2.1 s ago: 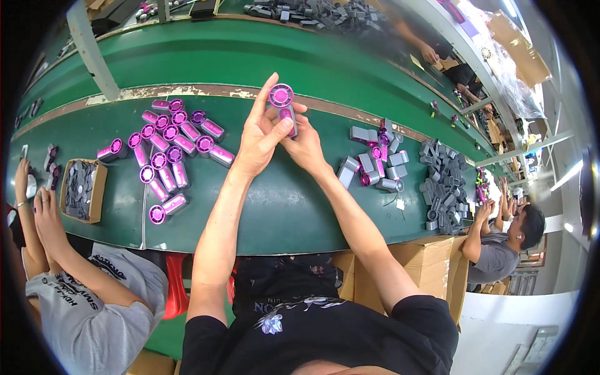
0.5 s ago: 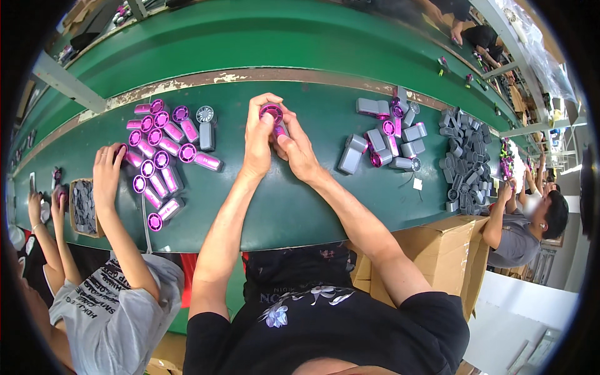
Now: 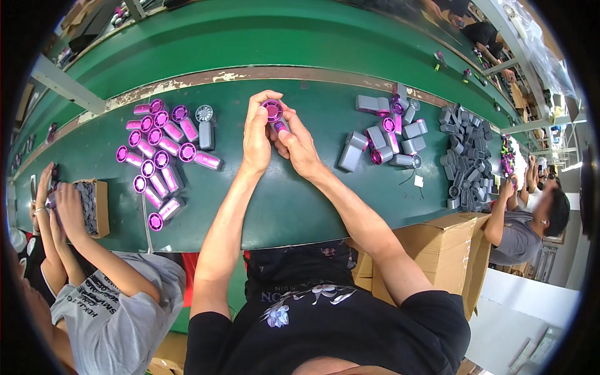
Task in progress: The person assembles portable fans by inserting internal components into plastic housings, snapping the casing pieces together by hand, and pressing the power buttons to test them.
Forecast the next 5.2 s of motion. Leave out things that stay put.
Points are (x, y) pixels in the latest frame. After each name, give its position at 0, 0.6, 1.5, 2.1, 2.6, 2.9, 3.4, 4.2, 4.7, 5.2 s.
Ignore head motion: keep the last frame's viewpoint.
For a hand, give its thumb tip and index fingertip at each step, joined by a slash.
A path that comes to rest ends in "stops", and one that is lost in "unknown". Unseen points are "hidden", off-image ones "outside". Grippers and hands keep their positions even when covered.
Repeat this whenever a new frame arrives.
pink and gray portable fan: (276, 117) (273, 116) (277, 116) (279, 118) (249, 122) (232, 125) (208, 130) stops
pink and gray portable fan: hidden hidden hidden (350, 34) (317, 34) (317, 31) (273, 126) (268, 129) (284, 129) (287, 108)
pink and gray portable fan: (372, 104) (372, 104) (372, 104) (372, 104) hidden hidden hidden hidden (316, 120) (298, 116)
left hand: (260, 106)/(277, 94) (257, 100)/(275, 92) (256, 102)/(275, 93) (261, 104)/(276, 94) (269, 109)/(258, 99) (244, 127)/(236, 114) (283, 107)/(262, 84) (280, 131)/(267, 105) (271, 123)/(261, 92) (282, 120)/(270, 85)
right hand: (282, 129)/(273, 113) (275, 131)/(273, 109) (277, 128)/(271, 114) (278, 127)/(272, 110) (331, 45)/(331, 26) (326, 35)/(328, 25) (300, 132)/(291, 109) (357, 104)/(356, 82) (306, 117)/(317, 101) (295, 128)/(288, 112)

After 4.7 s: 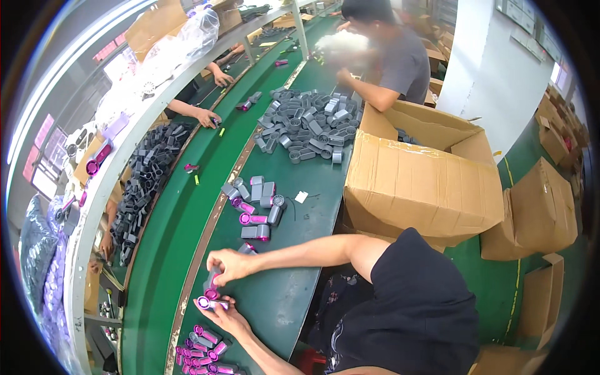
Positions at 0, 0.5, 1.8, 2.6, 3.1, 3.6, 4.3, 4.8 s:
pink and gray portable fan: (212, 304) (201, 296) (204, 298) hidden hidden (231, 353) stops
pink and gray portable fan: (213, 283) (215, 286) (217, 287) (211, 305) (210, 308) (219, 341) stops
left hand: (214, 302)/(197, 297) (215, 295)/(193, 290) (216, 296)/(192, 292) (214, 311)/(196, 307) (214, 313)/(194, 310) (217, 303)/(207, 297) (230, 298)/(224, 291) (229, 298)/(225, 291)
right hand: (216, 282)/(210, 269) (225, 288)/(217, 285) (228, 288)/(216, 282) (220, 305)/(207, 292) (215, 304)/(202, 297) (206, 311)/(202, 313) (186, 184)/(180, 178) (215, 165)/(216, 152)

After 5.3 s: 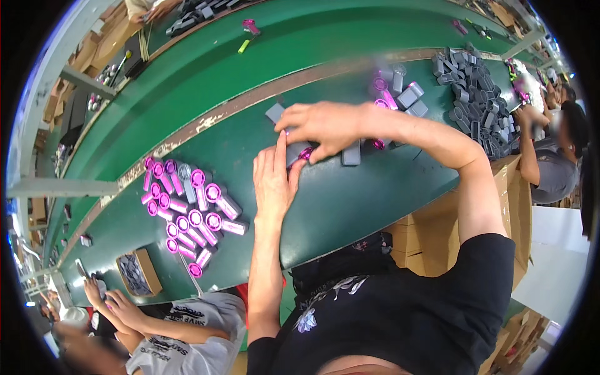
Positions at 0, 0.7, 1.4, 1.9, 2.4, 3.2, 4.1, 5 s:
pink and gray portable fan: (298, 153) (250, 150) (259, 154) (176, 365) hidden hidden (162, 363) hidden
pink and gray portable fan: (277, 115) (284, 127) (295, 128) (290, 129) (284, 137) (285, 137) (284, 141) (263, 162)
left hand: (304, 162)/(284, 131) (263, 149)/(236, 125) (270, 161)/(235, 128) outside outside outside outside (269, 157)/(259, 142)
right hand: (311, 152)/(288, 137) (281, 127)/(280, 119) (287, 140)/(282, 131) (288, 140)/(275, 127) (289, 149)/(274, 133) (292, 149)/(275, 133) (284, 157)/(275, 129) (288, 153)/(286, 151)

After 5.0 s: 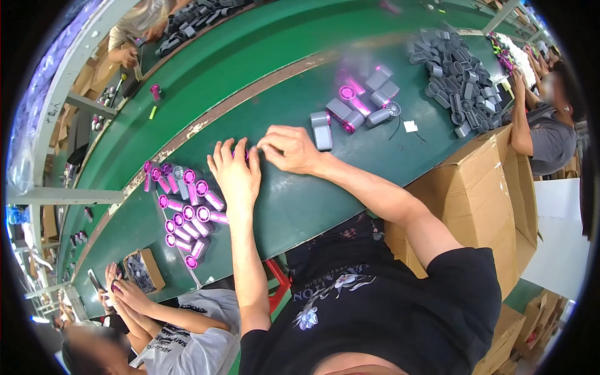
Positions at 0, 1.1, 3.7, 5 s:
pink and gray portable fan: (244, 155) (209, 181) hidden hidden
pink and gray portable fan: (322, 130) (305, 176) hidden (240, 222)
pink and gray portable fan: (344, 114) (318, 120) (510, 234) (262, 189)
left hand: (252, 152)/(242, 139) (315, 172)/(283, 145) (229, 337)/(191, 321) (255, 221)/(225, 208)
right hand: (266, 145)/(263, 143) (320, 127)/(316, 107) (465, 275)/(503, 206) (273, 204)/(271, 183)

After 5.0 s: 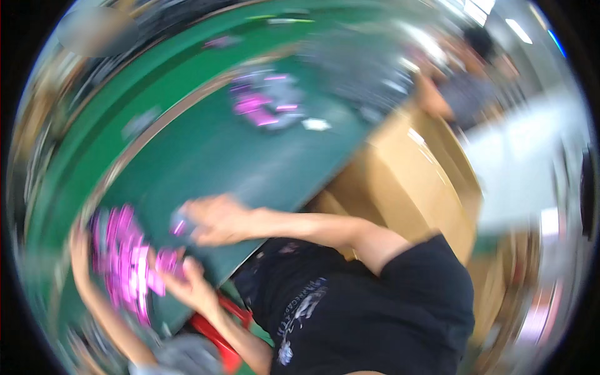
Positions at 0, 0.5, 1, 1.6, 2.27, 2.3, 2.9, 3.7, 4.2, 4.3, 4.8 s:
pink and gray portable fan: (183, 223) (179, 184) hidden hidden hidden hidden hidden hidden hidden hidden hidden
pink and gray portable fan: (141, 124) (141, 124) (141, 124) (141, 124) (112, 135) (116, 125) (188, 118) (184, 152) (184, 151) (186, 151) (162, 172)
pink and gray portable fan: (221, 42) (221, 42) (221, 42) (221, 42) (213, 71) (213, 72) (206, 109) (204, 136) (203, 138) (204, 137) (186, 152)
left hand: (185, 258)/(153, 252) (180, 248)/(159, 239) (171, 243)/(163, 224) (128, 190)/(120, 169) (108, 144)/(108, 128) (106, 148)/(108, 126) (193, 118)/(184, 103) (194, 161)/(171, 136) (192, 157)/(171, 138) (194, 158)/(173, 139) (170, 175)/(151, 156)
right hand: (198, 236)/(190, 215) (182, 201)/(192, 188) (250, 172)/(246, 168) (233, 104)/(232, 87) (162, 88)/(163, 88) (155, 102)/(154, 102) (201, 117)/(196, 114) (212, 144)/(203, 131) (212, 145)/(202, 132) (211, 145)/(202, 132) (189, 157)/(201, 151)

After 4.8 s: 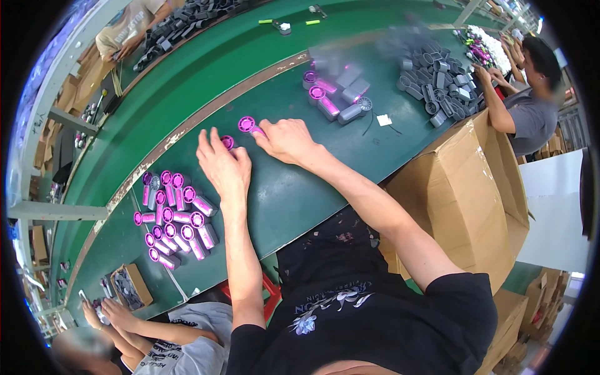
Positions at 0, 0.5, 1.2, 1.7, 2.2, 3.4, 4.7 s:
pink and gray portable fan: (252, 128) (202, 173) (194, 174) stops
pink and gray portable fan: (323, 101) (303, 126) (275, 161) (270, 158) (241, 135) (249, 137) (255, 136)
pink and gray portable fan: (320, 82) (320, 82) (320, 82) (270, 134) (262, 129) (263, 129) (274, 121)
left hand: (234, 147)/(217, 127) (241, 137)/(217, 124) (261, 137)/(253, 126) (275, 167)/(265, 150) (255, 140)/(231, 127) (259, 134)/(240, 115) (259, 138)/(250, 114)
right hand: (255, 134)/(267, 129) (284, 104)/(285, 95) (277, 124)/(279, 107) (280, 141)/(281, 126) (271, 140)/(269, 123) (268, 146)/(275, 125) (281, 120)/(273, 130)

